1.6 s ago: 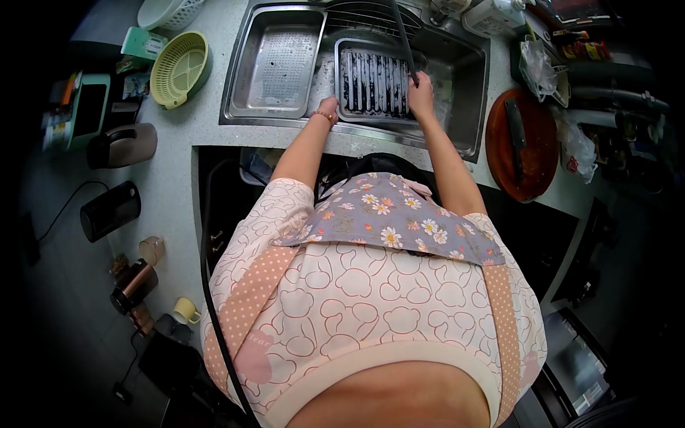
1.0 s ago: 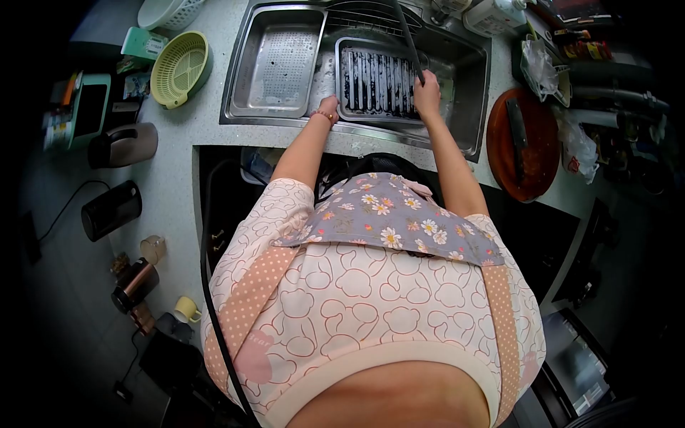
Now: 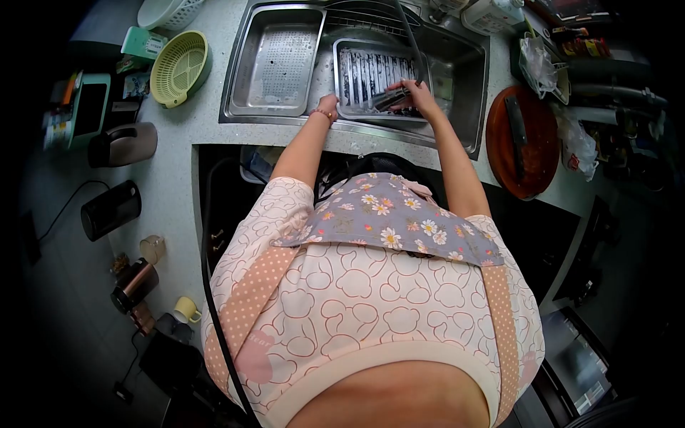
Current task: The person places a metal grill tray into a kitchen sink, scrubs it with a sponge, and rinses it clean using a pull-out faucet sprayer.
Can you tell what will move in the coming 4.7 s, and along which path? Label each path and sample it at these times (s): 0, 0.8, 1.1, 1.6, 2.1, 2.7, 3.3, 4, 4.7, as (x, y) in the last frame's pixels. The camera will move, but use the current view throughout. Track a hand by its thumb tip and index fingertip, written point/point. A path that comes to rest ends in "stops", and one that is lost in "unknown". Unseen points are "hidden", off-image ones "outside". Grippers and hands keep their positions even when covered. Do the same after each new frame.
pull-out faucet sprayer: (393, 97) (404, 98) (427, 91) (388, 76) (418, 85) (411, 85) (425, 93) (428, 93) (380, 77)
right hand: (403, 81)/(391, 87) (408, 82)/(399, 89) (421, 78)/(424, 76) (390, 83)/(383, 81) (415, 77)/(412, 75) (414, 82)/(405, 80) (424, 79)/(419, 85) (427, 81)/(423, 85) (389, 80)/(380, 75)

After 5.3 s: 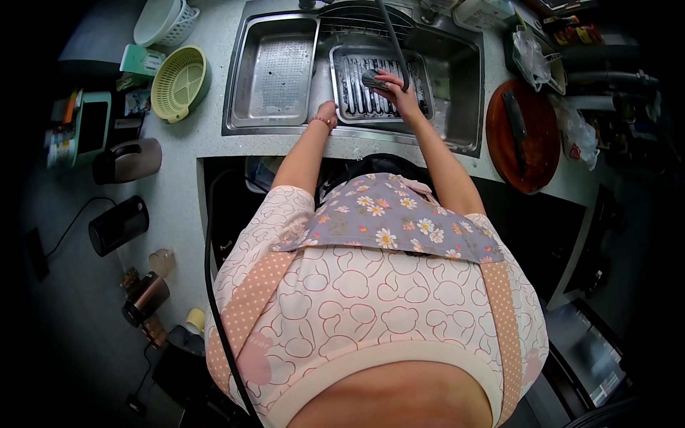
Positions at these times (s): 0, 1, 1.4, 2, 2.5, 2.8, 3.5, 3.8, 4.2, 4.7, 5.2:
pull-out faucet sprayer: (379, 81) (353, 114) (376, 116) (387, 105) (365, 104) (352, 110) (373, 95) (373, 96) (369, 96) (364, 103) (351, 104)
left hand: (334, 106)/(335, 101) (334, 103)/(341, 103) (334, 109)/(339, 112) (336, 109)/(337, 115) (335, 112)/(335, 112) (330, 105)/(333, 113) (334, 115)/(335, 115) (334, 117)/(334, 116) (333, 116)/(334, 116) (334, 106)/(335, 110) (341, 113)/(340, 112)
right hand: (388, 85)/(378, 80) (359, 106)/(349, 108) (369, 109)/(378, 108) (380, 99)/(387, 102) (366, 99)/(366, 99) (352, 103)/(357, 104) (370, 87)/(373, 88) (370, 89)/(374, 89) (367, 90)/(370, 90) (363, 95)/(367, 97) (353, 97)/(353, 99)

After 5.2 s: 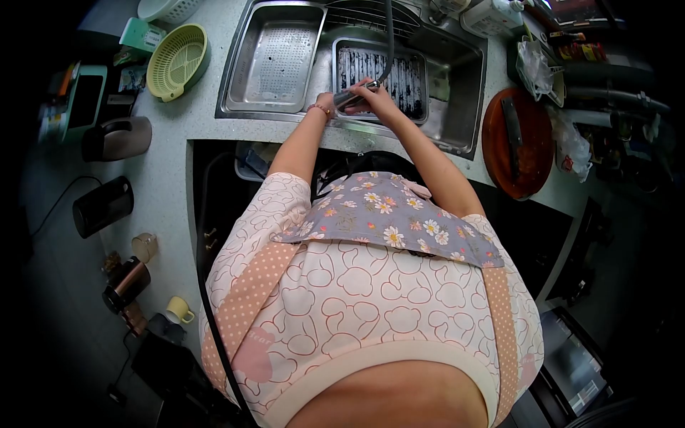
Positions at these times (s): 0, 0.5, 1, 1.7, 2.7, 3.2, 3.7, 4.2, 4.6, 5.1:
pull-out faucet sprayer: (352, 95) (355, 85) (373, 76) (382, 84) (411, 89) (433, 82) (428, 67) (429, 63) (418, 58) (410, 54)
right hand: (355, 88)/(354, 91) (358, 82)/(354, 77) (381, 65)/(370, 68) (384, 73)/(376, 76) (410, 74)/(410, 83) (431, 68)/(433, 74) (432, 61)/(427, 60) (433, 59)/(427, 55) (428, 56)/(419, 49) (426, 54)/(413, 45)

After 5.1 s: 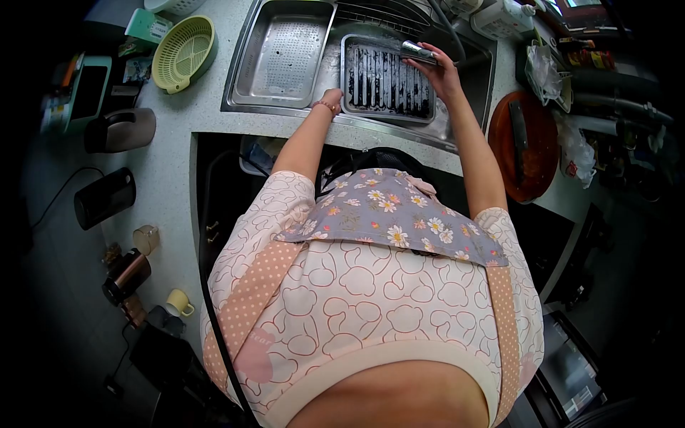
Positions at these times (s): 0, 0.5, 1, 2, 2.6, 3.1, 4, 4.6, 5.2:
ridged metal grill tray: (389, 79) (388, 79) (388, 78) (388, 78) (387, 77) (385, 78) (404, 67) (396, 60) (397, 58)
pull-out faucet sprayer: (421, 53) (450, 58) (440, 86) (372, 85) (411, 65) (414, 89) (440, 81) stops
left hand: (341, 93)/(340, 97) (341, 96)/(342, 98) (342, 92)/(341, 98) (340, 93)/(342, 98) (339, 94)/(343, 100) (342, 96)/(341, 100) (410, 61)/(399, 67) (407, 61)/(396, 58) (411, 55)/(397, 53)
right hand: (437, 54)/(424, 44) (453, 53)/(448, 47) (439, 72)/(439, 79) (384, 76)/(371, 77) (418, 63)/(412, 55) (415, 77)/(408, 79) (438, 70)/(436, 69) stops

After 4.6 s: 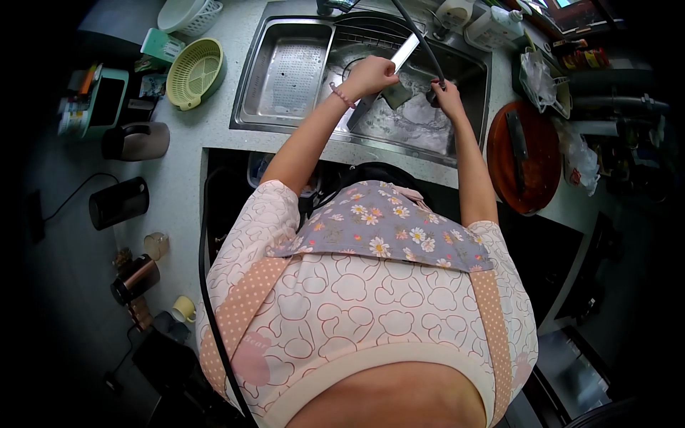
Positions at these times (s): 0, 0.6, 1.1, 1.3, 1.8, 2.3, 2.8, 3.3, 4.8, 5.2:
ridged metal grill tray: (385, 77) (387, 75) (387, 74) (388, 70) (415, 87) (411, 98) (409, 103) (409, 109) (402, 110) (404, 111)
pull-out faucet sprayer: (435, 95) (433, 97) (429, 100) (431, 98) (472, 76) (479, 78) (476, 76) (445, 76) (431, 92) (410, 109)
left hand: (395, 78)/(386, 76) (399, 71)/(386, 71) (397, 70)/(385, 70) (386, 75)/(374, 74) (405, 112)/(398, 107) (425, 132)/(418, 130) (426, 135)/(419, 131) (424, 145)/(417, 142) (423, 150)/(418, 145) (423, 151)/(419, 147)
right hand: (434, 83)/(433, 83) (432, 85)/(432, 85) (428, 87)/(428, 88) (430, 86)/(430, 88) (470, 68)/(467, 68) (473, 68)/(476, 68) (468, 68)/(471, 69) (448, 68)/(441, 72) (433, 82)/(428, 85) (416, 97)/(410, 102)

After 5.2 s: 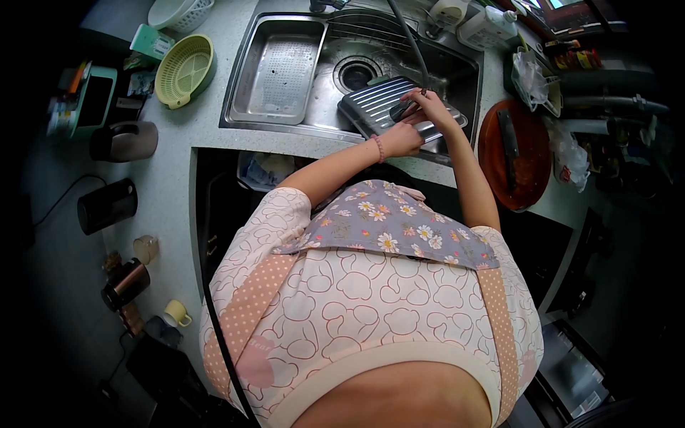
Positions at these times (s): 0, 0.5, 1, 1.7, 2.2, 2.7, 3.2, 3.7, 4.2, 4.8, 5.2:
ridged metal grill tray: (397, 109) (398, 106) (401, 79) (387, 65) (386, 68) (387, 72) (402, 68) (404, 94) (403, 91) (375, 64) (364, 67)
pull-out faucet sprayer: (405, 107) (417, 93) (432, 49) (414, 53) (424, 44) (438, 37) (454, 30) (451, 52) (435, 53) (414, 50) (364, 63)
left hand: (416, 149)/(412, 145) (415, 143)/(410, 139) (415, 78)/(405, 77) (402, 61)/(398, 55) (400, 66)/(390, 66) (402, 74)/(392, 74) (409, 83)/(399, 84) (429, 117)/(421, 116) (423, 111)/(415, 110) (370, 56)/(362, 59) (359, 52)/(352, 52)
right hand: (411, 95)/(404, 100) (427, 82)/(417, 85) (448, 47)/(436, 43) (425, 46)/(416, 49) (433, 42)/(426, 39) (452, 29)/(442, 30) (462, 16)/(454, 21) (446, 34)/(448, 45) (443, 32)/(436, 44) (424, 31)/(418, 40) (379, 44)/(370, 52)

